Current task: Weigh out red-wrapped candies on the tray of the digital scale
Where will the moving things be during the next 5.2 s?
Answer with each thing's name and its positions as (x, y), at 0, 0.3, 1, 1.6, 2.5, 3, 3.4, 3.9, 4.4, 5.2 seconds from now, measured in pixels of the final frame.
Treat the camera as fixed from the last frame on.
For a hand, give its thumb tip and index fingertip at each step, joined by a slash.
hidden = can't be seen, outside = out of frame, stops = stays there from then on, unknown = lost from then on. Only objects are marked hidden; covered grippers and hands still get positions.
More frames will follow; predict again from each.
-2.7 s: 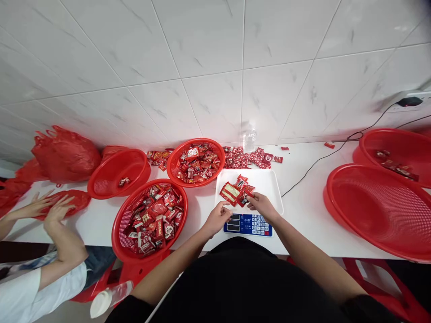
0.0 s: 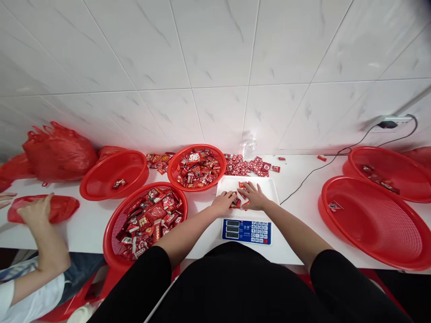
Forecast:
handful of red-wrapped candies: (238, 198) (239, 200) (247, 201) (260, 201) (353, 211) stops
handful of red-wrapped candies: hidden hidden hidden hidden hidden hidden hidden (206, 174) (229, 185) (242, 197)
left hand: (233, 210)/(239, 199) (234, 210)/(237, 200) (246, 204)/(243, 191) (255, 210)/(252, 188) unknown
right hand: (242, 209)/(238, 189) (243, 202)/(241, 199) (247, 191)/(240, 195) (262, 195)/(263, 191) (328, 202)/(328, 198) (302, 192)/(301, 188) (293, 188)/(291, 185) (293, 191)/(291, 189) (272, 195)/(270, 193) (251, 210)/(247, 201)

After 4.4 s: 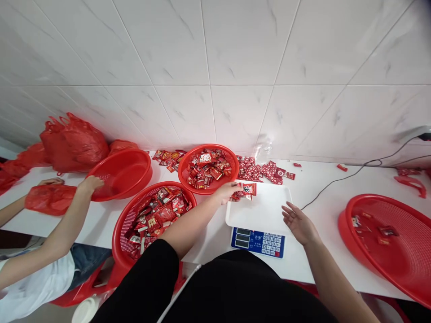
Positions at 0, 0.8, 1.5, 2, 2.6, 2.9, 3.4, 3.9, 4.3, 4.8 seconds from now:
handful of red-wrapped candies: (244, 191) (255, 204) (255, 205) (254, 205) (255, 205) (256, 206) (256, 206) (256, 206) (253, 207) (257, 211)
small bunch of red-wrapped candies: hidden hidden hidden hidden (223, 177) (225, 176) (251, 197) (245, 205) (245, 207) hidden
left hand: (245, 187)/(241, 187) (252, 211)/(256, 203) (204, 189)/(199, 179) (223, 189)/(223, 183) (232, 180)/(230, 181) (230, 181)/(229, 179) (252, 206)/(255, 194) (247, 213)/(247, 200) (243, 211)/(245, 203) (248, 220)/(248, 201)
right hand: (291, 207)/(288, 203) (265, 219)/(260, 208) (271, 223)/(268, 215) (264, 214)/(261, 208) (267, 214)/(263, 208) (267, 215)/(264, 209) (270, 224)/(265, 215) (271, 226)/(266, 216) (261, 222)/(256, 207) (268, 223)/(258, 213)

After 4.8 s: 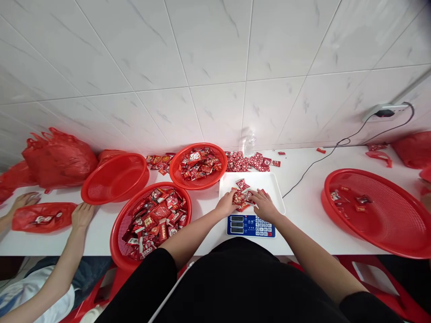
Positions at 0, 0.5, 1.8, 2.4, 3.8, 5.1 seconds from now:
handful of red-wrapped candies: (243, 196) (246, 192) (246, 192) (246, 192) (246, 190) (227, 199)
left hand: (239, 207)/(237, 190) (234, 200)/(234, 190) (232, 212)/(231, 214) (247, 211)/(250, 208) (233, 188)/(232, 184) (223, 200)/(225, 198)
right hand: (257, 207)/(247, 200) (265, 201)/(261, 191) (261, 212)/(263, 220) (255, 211)/(253, 211) (259, 186)/(255, 185) (235, 203)/(237, 186)

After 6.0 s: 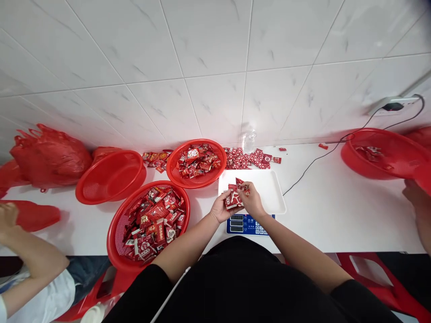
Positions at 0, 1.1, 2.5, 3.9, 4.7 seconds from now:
handful of red-wrapped candies: (235, 196) (232, 194) hidden (123, 177) (123, 177)
right hand: (241, 189)/(241, 186) (233, 197)/(237, 179) (230, 205)/(236, 191) (238, 199)/(240, 191) (242, 203)/(244, 194)

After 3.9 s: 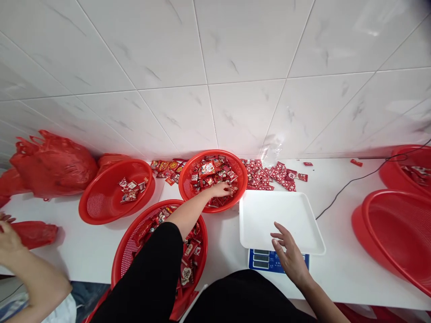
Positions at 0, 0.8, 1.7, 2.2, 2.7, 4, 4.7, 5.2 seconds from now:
handful of red-wrapped candies: hidden (224, 188) (272, 216) (272, 216) (272, 216) (272, 216) (274, 224) (276, 226)
small bunch of red-wrapped candies: hidden hidden hidden hidden (237, 183) (280, 218) (275, 215) (272, 215)
left hand: (233, 195)/(231, 192) (228, 192)/(227, 189) (263, 207)/(261, 202) (231, 184)/(228, 187) (243, 180)/(241, 185) (275, 212)/(268, 205) (260, 213)/(258, 203) unknown
right hand: (275, 239)/(274, 224) (282, 246)/(280, 229) (308, 263)/(300, 241) (295, 247)/(291, 230) (291, 243)/(287, 229) (294, 243)/(293, 225) (284, 232)/(284, 213) (300, 245)/(301, 226)

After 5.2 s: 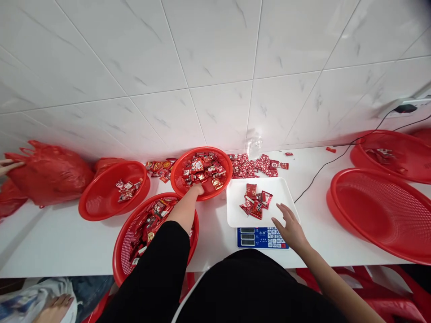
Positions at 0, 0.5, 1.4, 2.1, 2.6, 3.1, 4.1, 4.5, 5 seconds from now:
handful of red-wrapped candies: (255, 206) (255, 206) (261, 206) (263, 205) (352, 203) (371, 210) stops
small bunch of red-wrapped candies: (251, 191) (251, 191) (251, 191) (251, 191) (248, 201) (247, 200) (259, 201) (339, 201) (345, 198)
right hand: (274, 218)/(276, 204) (271, 215)/(272, 202) (259, 217)/(261, 198) (259, 209)/(257, 198) (344, 194)/(355, 192) (286, 195)/(294, 181) (259, 205)/(256, 201) (339, 195)/(349, 197) (344, 198)/(353, 196)

